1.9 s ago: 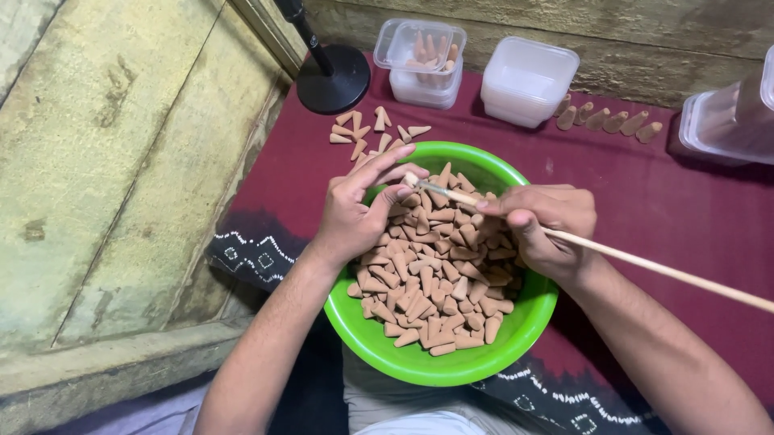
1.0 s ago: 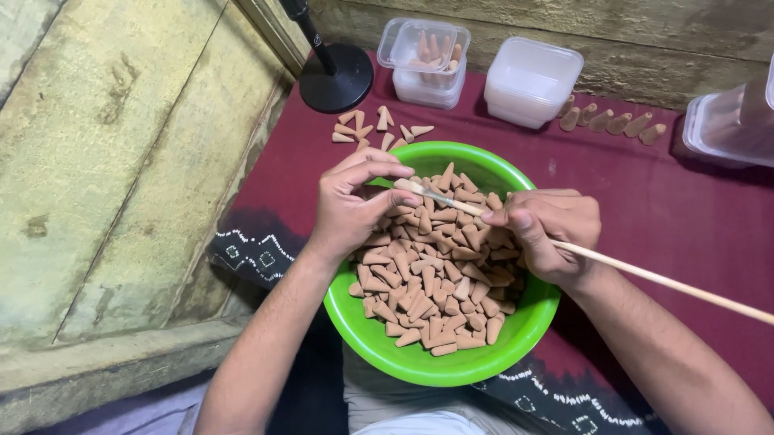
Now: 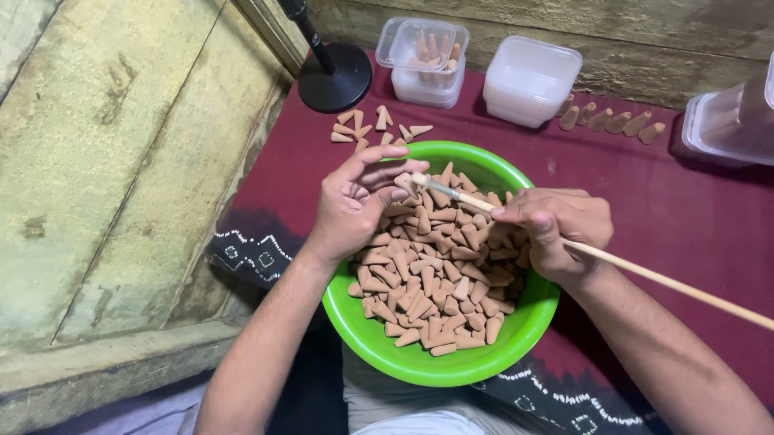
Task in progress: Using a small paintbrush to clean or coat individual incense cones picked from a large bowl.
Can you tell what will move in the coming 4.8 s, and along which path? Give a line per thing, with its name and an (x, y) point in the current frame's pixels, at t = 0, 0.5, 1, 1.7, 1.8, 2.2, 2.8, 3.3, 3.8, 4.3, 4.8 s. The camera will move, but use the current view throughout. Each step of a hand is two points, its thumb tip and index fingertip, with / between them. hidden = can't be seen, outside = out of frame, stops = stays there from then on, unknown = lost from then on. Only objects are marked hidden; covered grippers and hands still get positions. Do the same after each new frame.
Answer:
long thin wooden paintbrush: (595, 253) (605, 249) (609, 246) (602, 252) (611, 248) (592, 251) (609, 245) (594, 264) (595, 274) (597, 265) (597, 268)
left hand: (407, 188)/(404, 148) (411, 187)/(407, 147) (425, 199)/(417, 176) (423, 193)/(413, 172) (425, 195)/(414, 172) (425, 190)/(422, 170) (413, 189)/(417, 158) (430, 199)/(421, 179) (423, 195)/(412, 175) (429, 203)/(407, 188) (424, 199)/(401, 182)
right hand: (543, 211)/(498, 218) (550, 210)/(505, 227) (558, 209)/(507, 233) (525, 204)/(493, 227) (543, 205)/(505, 232) (529, 213)/(488, 219) (533, 205)/(500, 232) (515, 227)/(483, 233) (522, 228)/(495, 238) (509, 199)/(491, 217) (511, 205)/(491, 219)

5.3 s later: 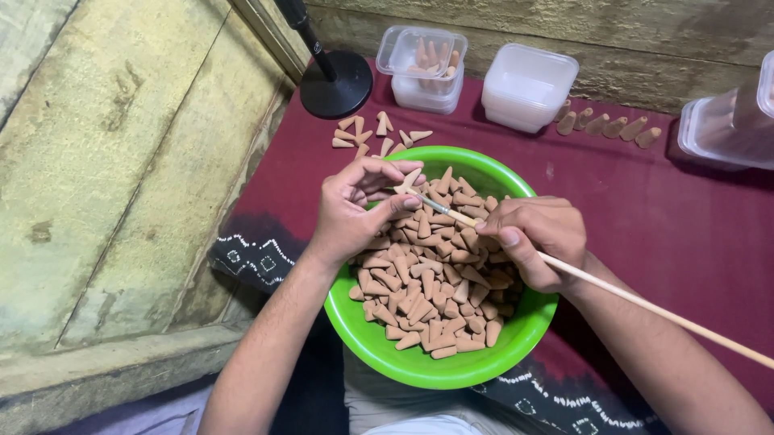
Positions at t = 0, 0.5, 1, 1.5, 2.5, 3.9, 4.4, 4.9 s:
long thin wooden paintbrush: (585, 277) (598, 264) (599, 263) (602, 252) (602, 245) (594, 241) stops
tan incense cone: (410, 180) (416, 191) (421, 195) hidden hidden hidden hidden hidden
left hand: (420, 198)/(401, 180) (421, 190)/(426, 184) (420, 197)/(426, 194) (388, 165)/(382, 141) (459, 242)/(485, 227) (459, 242)/(478, 233) (440, 247)/(479, 232) (440, 250)/(480, 236)
right hand: (506, 224)/(488, 239) (511, 205)/(490, 221) (513, 194)/(499, 219) (517, 180)/(500, 205) (562, 172)/(543, 175) (534, 179)/(511, 182) (523, 183)/(510, 184) (522, 182)/(510, 182)

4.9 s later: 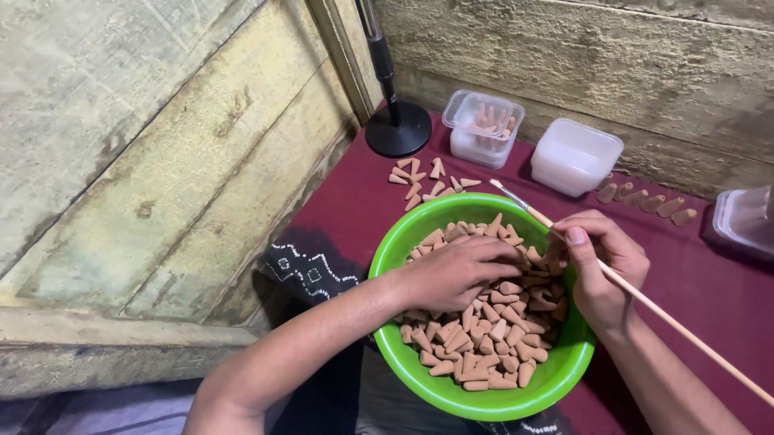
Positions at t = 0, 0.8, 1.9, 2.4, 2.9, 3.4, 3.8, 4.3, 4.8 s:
long thin wooden paintbrush: (633, 291) (610, 311) (605, 324) (622, 316) (632, 320) (650, 315) (669, 306) (654, 311) (629, 311)
tan incense cone: hidden (460, 214) (462, 213) (470, 218) (469, 222) (477, 234) (477, 232) (468, 225) (467, 235)
left hand: (482, 283)/(522, 275) (450, 205)/(472, 206) (461, 221)/(468, 199) (461, 211)/(471, 198) (475, 236)/(476, 210) (478, 238)/(482, 221) (476, 232)/(486, 206) (472, 230)/(477, 212) (478, 248)/(474, 219)
right hand: (572, 229)/(559, 229) (519, 263)/(518, 251) (520, 258)/(516, 249) (522, 255)/(517, 248) (529, 263)/(522, 261) (560, 262)/(534, 273) (563, 260)/(538, 284) (546, 263)/(535, 292) (543, 265)/(520, 271)

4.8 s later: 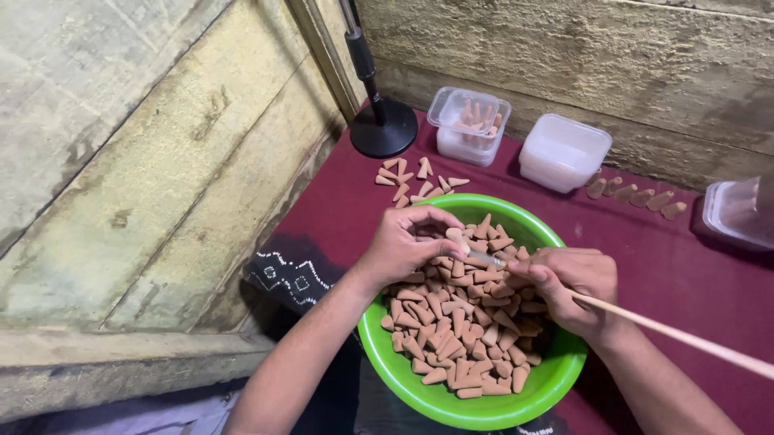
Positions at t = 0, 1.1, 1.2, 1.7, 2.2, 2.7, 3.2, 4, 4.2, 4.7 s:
long thin wooden paintbrush: (622, 312) (605, 307) (609, 305) (610, 313) (599, 316) (592, 313) (604, 310) (651, 323) (662, 310) (649, 296)
left hand: (467, 250)/(462, 220) (456, 244)/(476, 231) (453, 245)/(476, 227) (456, 247)/(472, 232) (460, 252)/(457, 236) (450, 239)/(467, 221) (450, 243)/(465, 229) (430, 182)/(424, 151) (474, 210)/(480, 195) (475, 312)/(477, 308)
right hand: (534, 267)/(510, 272) (527, 262)/(515, 263) (529, 264)/(514, 266) (549, 272)/(533, 269) (532, 274)/(519, 276) (533, 274)/(520, 274) (552, 278)/(533, 273) (558, 257)/(526, 268) (593, 229)/(573, 228) (587, 224)/(588, 215)

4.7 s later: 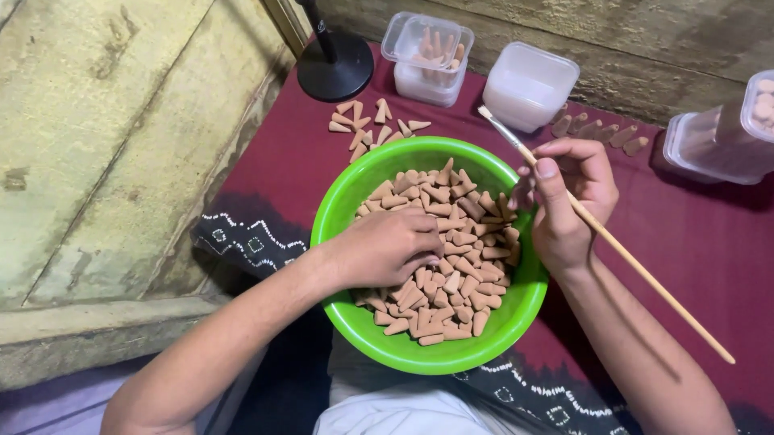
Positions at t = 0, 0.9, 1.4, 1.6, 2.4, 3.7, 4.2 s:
long thin wooden paintbrush: (602, 232) (584, 239) (555, 273) (542, 276) (584, 268) (746, 385) (703, 299)
tan incense cone: hidden (416, 174) (405, 164) (406, 165) (415, 179) (507, 225) (456, 177)
left hand: (433, 259)/(434, 254) (410, 174)/(426, 147) (403, 162)/(406, 144) (404, 167)/(408, 148) (412, 178)/(424, 153) (511, 233)/(521, 216) (462, 187)/(467, 162)
right hand: (546, 160)/(547, 151) (501, 175)/(517, 165) (460, 202)/(449, 198) (457, 207)/(438, 205) (474, 212)/(455, 212) (608, 306)/(591, 295) (568, 240)/(535, 227)

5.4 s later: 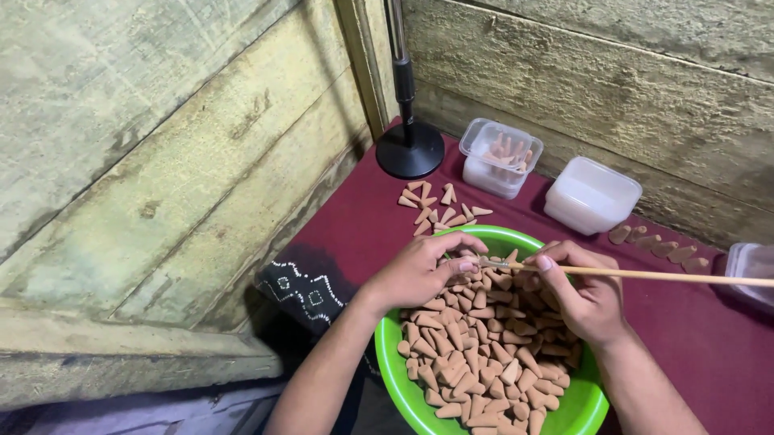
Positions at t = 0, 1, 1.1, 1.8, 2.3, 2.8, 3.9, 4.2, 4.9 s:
long thin wooden paintbrush: (636, 274) (632, 291) (637, 283) (633, 277) (638, 276) (639, 285) (637, 299) stops
tan incense cone: (469, 256) (471, 259) (477, 268) (475, 270) (477, 271) (475, 273) (475, 265) (473, 262) (467, 260)
left hand: (471, 261)/(488, 249) (477, 272)/(490, 255) (476, 272)/(489, 256) (479, 278)/(483, 249) (478, 284)/(484, 248) (480, 285)/(488, 250) (480, 282)/(484, 252) (479, 279)/(481, 250) (478, 272)/(474, 254)
right hand: (537, 255)/(526, 267) (535, 264)/(526, 275) (544, 262)/(534, 278) (551, 261)/(539, 277) (547, 255)/(539, 274) (535, 266)/(533, 287) (535, 269)/(525, 281) (536, 271)/(527, 283) (543, 275)/(530, 283)

